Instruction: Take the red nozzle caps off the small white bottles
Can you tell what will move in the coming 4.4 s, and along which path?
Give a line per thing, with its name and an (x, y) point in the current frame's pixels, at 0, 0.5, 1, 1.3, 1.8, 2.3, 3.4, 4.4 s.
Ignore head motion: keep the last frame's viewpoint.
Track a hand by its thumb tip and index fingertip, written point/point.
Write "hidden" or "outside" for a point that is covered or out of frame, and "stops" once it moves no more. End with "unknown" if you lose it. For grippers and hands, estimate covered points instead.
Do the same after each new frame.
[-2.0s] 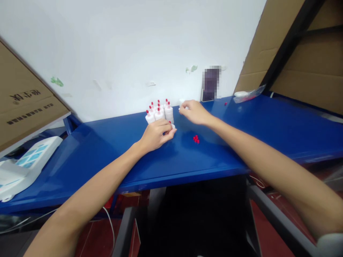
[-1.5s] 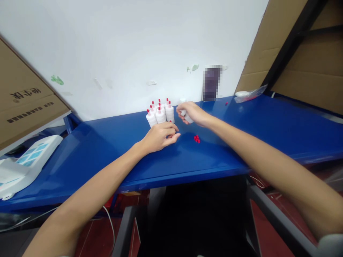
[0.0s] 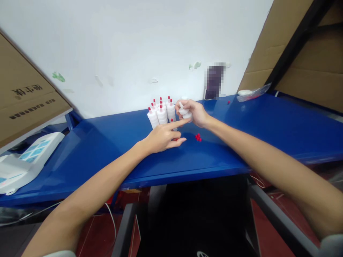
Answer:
small white plastic bottle: (185, 112) (183, 110) (182, 113) (179, 110) (176, 105) (176, 109) (176, 119) (176, 124)
left hand: (184, 139)/(173, 142) (184, 139)/(173, 141) (183, 139)/(173, 142) (181, 135)/(172, 139) (179, 130)/(172, 136) (175, 124)/(164, 129) (175, 128)/(164, 128) (175, 132)/(165, 131)
right hand: (179, 104)/(180, 112) (179, 103)/(177, 107) (181, 111)/(178, 110) (176, 109)/(172, 107) (173, 106)/(169, 102) (175, 114)/(170, 106) (172, 127)/(175, 123) (167, 133)/(176, 128)

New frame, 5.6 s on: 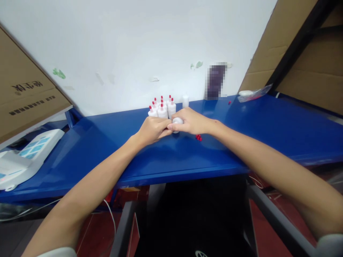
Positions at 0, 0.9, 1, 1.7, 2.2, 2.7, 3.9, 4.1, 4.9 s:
small white plastic bottle: (177, 122) (184, 112) (184, 112) (180, 114) (178, 127) hidden (175, 117) (174, 119) (177, 125)
left hand: (175, 128)/(165, 131) (175, 115)/(165, 128) (176, 116)/(166, 129) (176, 116)/(165, 127) (179, 128)/(162, 129) (181, 134)/(167, 131) (177, 130)/(170, 129) (179, 133)/(175, 131) (174, 124)/(175, 121)
right hand: (168, 127)/(179, 129) (176, 104)/(187, 116) (176, 104)/(186, 117) (174, 110)/(183, 119) (168, 122)/(180, 131) (167, 132)/(180, 134) (173, 116)/(167, 114) unknown

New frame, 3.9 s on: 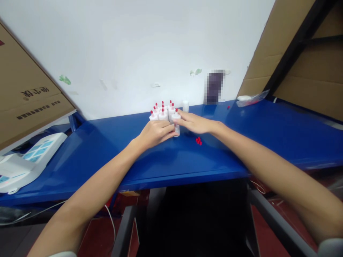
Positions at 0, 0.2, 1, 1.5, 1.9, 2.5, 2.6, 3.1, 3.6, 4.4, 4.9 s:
small white plastic bottle: (176, 121) (175, 124) (177, 129) (176, 129) (174, 126) (173, 128) (173, 128) (174, 125) (171, 120) stops
left hand: (177, 134)/(171, 133) (179, 137)/(176, 135) (175, 129)/(176, 126) (174, 128)/(177, 125) (176, 136)/(182, 138) (167, 144)/(170, 140) (168, 145)/(169, 142) (179, 142)/(180, 147) (177, 133)/(175, 141) (152, 120)/(143, 128) (155, 129)/(146, 134)

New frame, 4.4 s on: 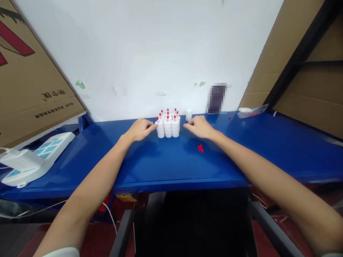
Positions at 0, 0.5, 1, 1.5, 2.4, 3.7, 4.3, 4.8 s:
small white plastic bottle: (189, 114) (189, 114) (188, 112) (187, 111) (193, 119) (179, 136) (182, 143) hidden
bunch of small red caps: (200, 148) (200, 148) (200, 148) hidden hidden (167, 140) hidden hidden
left hand: (157, 125)/(148, 132) (159, 134)/(150, 138) (199, 150)/(185, 147) (209, 147)/(198, 147) (184, 151)/(173, 154) (174, 127)/(163, 140) (176, 141)/(176, 146) (179, 143)/(177, 148)
right hand: (186, 125)/(193, 131) (195, 117)/(193, 113) (184, 119)/(190, 108) (184, 113)/(186, 112) (191, 123)/(191, 122) (176, 142)/(171, 138) (169, 138)/(181, 146) (171, 140)/(184, 146)

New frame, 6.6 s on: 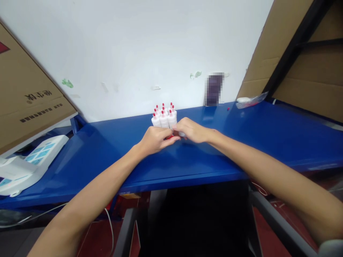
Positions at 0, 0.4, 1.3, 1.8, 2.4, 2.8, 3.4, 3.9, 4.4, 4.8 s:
small white plastic bottle: (182, 133) hidden hidden hidden hidden (193, 112) (189, 113) (178, 121) stops
bunch of small red caps: (169, 137) hidden hidden hidden hidden hidden (160, 128) hidden hidden hidden
left hand: (177, 138)/(167, 141) (176, 141)/(168, 140) (175, 136)/(168, 138) (172, 133)/(168, 140) (167, 122)/(160, 133) (170, 126)/(159, 135) (164, 116)/(159, 129) (163, 117)/(157, 129) (183, 151)/(172, 155) (167, 129)/(160, 138)
right hand: (170, 126)/(182, 140) (165, 142)/(174, 139) (169, 136)/(173, 135) (167, 133)/(170, 133) (171, 119)/(174, 128) (180, 112)/(187, 116) (184, 117)/(183, 114) (178, 125)/(173, 125) stops

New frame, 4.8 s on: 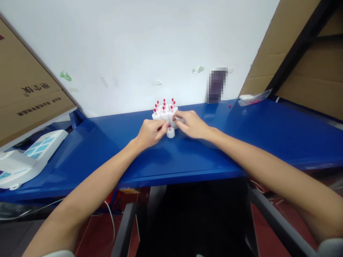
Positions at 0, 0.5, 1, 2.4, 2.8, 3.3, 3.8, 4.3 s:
small white plastic bottle: (178, 119) (180, 118) (182, 118) (168, 134) (174, 127) (183, 117) (184, 115) (182, 119)
bunch of small red caps: hidden hidden hidden (150, 128) (154, 124) (165, 119) hidden hidden
left hand: (168, 125)/(160, 134) (161, 118)/(153, 130) (165, 140)/(155, 146) (146, 105)/(148, 122) (148, 100)/(150, 118) (163, 106)/(164, 124) (172, 113)/(167, 127) (165, 107)/(162, 126)
right hand: (178, 122)/(174, 123) (178, 121)/(174, 123) (178, 118)/(176, 120) (162, 138)/(155, 135) (159, 136)/(156, 135) (169, 118)/(169, 115) (169, 116)/(169, 115) (170, 122)/(166, 116)

